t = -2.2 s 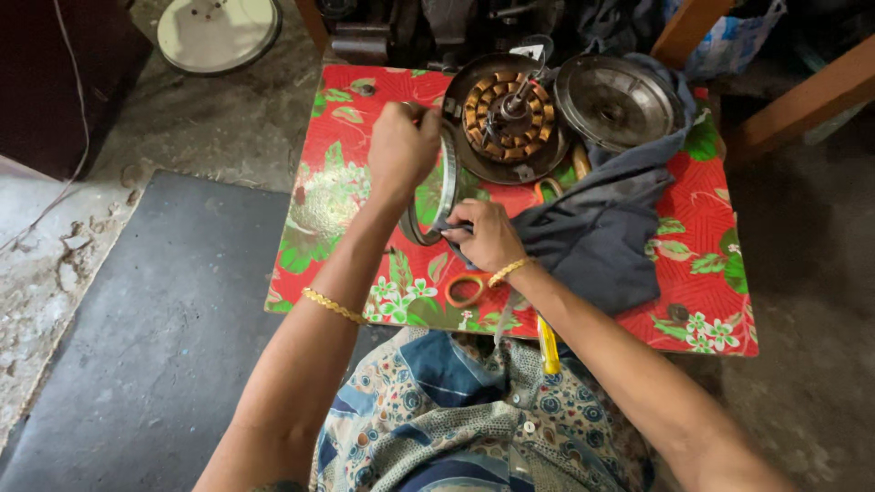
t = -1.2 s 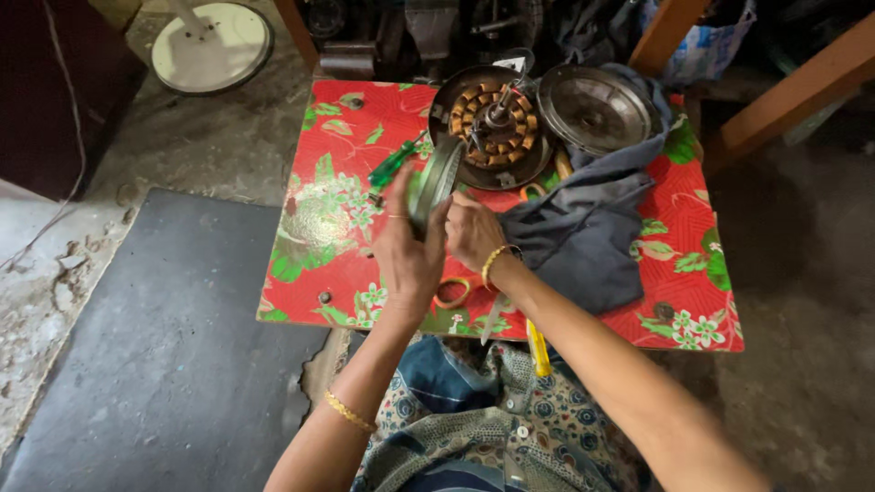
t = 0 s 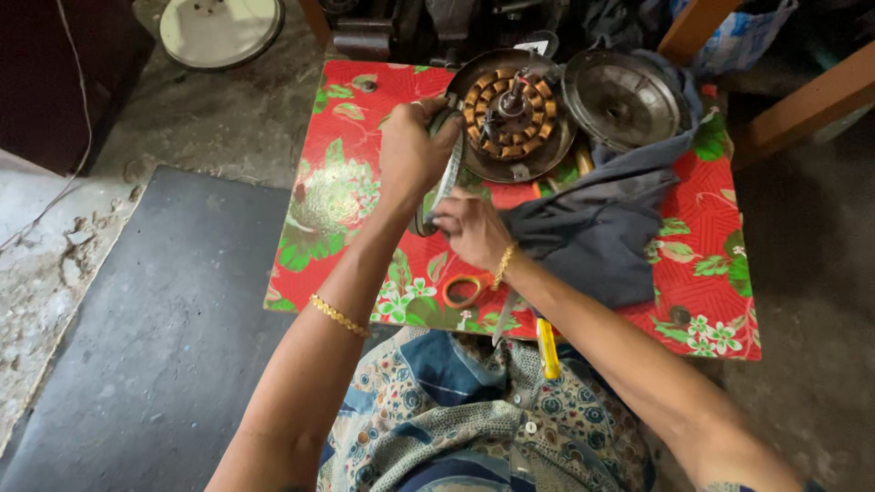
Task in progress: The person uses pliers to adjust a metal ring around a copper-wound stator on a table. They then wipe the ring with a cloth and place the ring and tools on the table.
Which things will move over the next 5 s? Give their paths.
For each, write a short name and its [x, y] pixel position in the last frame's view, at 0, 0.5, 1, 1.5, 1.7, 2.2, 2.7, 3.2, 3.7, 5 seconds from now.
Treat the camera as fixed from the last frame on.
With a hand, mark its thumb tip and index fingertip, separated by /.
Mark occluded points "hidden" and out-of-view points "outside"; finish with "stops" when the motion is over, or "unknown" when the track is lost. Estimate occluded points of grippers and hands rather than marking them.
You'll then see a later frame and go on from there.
metal ring: [437, 171] [445, 170] [431, 181] [431, 178] [429, 176] [435, 175] [434, 185] [425, 184] [426, 190] [476, 224]
blue-gray cloth: [602, 225] [602, 223] [601, 229] [598, 227] [601, 223] [603, 225] [596, 231] [595, 231] [611, 226] [659, 223]
orange-handled scissors: [513, 277] [513, 277] [513, 277] [513, 277] [513, 277] [513, 277] [513, 277] [513, 277] [513, 277] [552, 273]
yellow-handled screwdriver: [545, 338] [545, 338] [545, 338] [545, 338] [545, 338] [545, 338] [545, 338] [545, 338] [545, 338] [579, 337]
left hand: [457, 124]/[440, 104] [462, 148]/[440, 113] [451, 123]/[443, 110] [450, 121]/[442, 105] [447, 120]/[440, 107] [454, 119]/[441, 96] [440, 156]/[427, 124] [428, 132]/[421, 112] [428, 150]/[416, 125] [386, 198]/[432, 189]
right hand: [444, 223]/[440, 216] [449, 190]/[444, 178] [446, 221]/[440, 214] [446, 224]/[441, 217] [451, 196]/[449, 192] [452, 201]/[447, 193] [435, 244]/[433, 220] [444, 232]/[442, 225] [482, 239]/[476, 232] [548, 290]/[553, 238]

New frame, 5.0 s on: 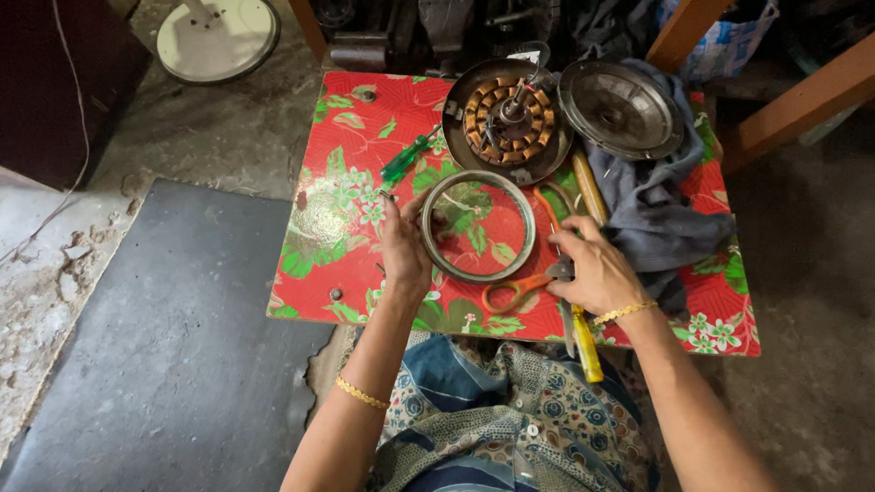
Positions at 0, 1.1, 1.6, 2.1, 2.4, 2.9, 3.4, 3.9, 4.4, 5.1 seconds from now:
metal ring: [477, 225] [482, 232] [482, 235] [480, 237] [480, 237] [480, 237] [455, 224] [360, 142] [364, 144] [366, 144]
green-handled screwdriver: [407, 156] [407, 156] [407, 156] [417, 150] [373, 159] [361, 161] stops
left hand: [388, 200]/[434, 191] [441, 220]/[429, 203] [440, 221]/[423, 200] [411, 161]/[394, 168] [362, 175]/[351, 181] [420, 194]/[395, 175] [413, 205]/[398, 205] [319, 161]/[304, 168] [328, 142]/[304, 165] [409, 255]/[350, 231]
right hand: [550, 289]/[554, 238] [523, 224]/[535, 220] [523, 225]/[534, 217] [523, 225]/[534, 211] [523, 225]/[535, 209] [519, 218]/[536, 210] [544, 199]/[552, 216] [540, 203]/[546, 212] [537, 204]/[545, 215] [531, 204]/[539, 215]

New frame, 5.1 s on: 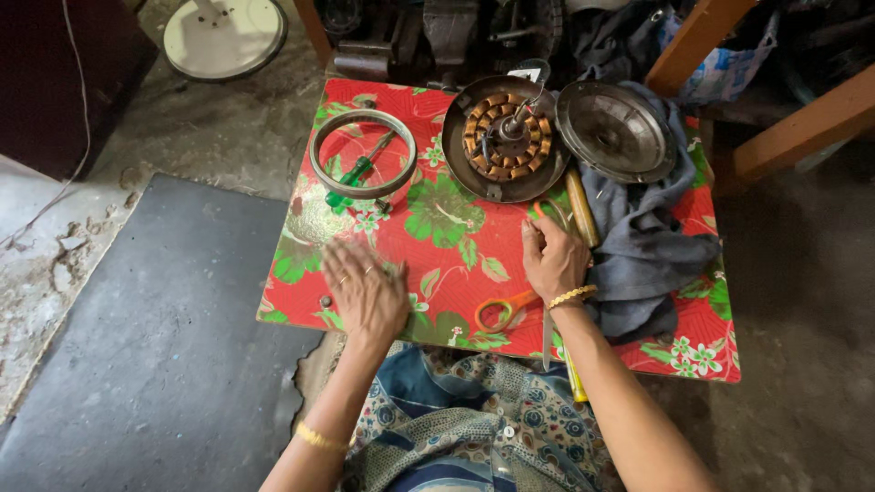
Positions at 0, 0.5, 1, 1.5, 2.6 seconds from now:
left hand: [401, 265]/[343, 239] [402, 220]/[348, 203] [407, 234]/[385, 210] [449, 209]/[427, 182] [466, 191]/[449, 170]
right hand: [522, 221]/[530, 232] [523, 223]/[530, 231] [520, 227]/[526, 233] [523, 226]/[528, 232] [605, 189]/[625, 175]

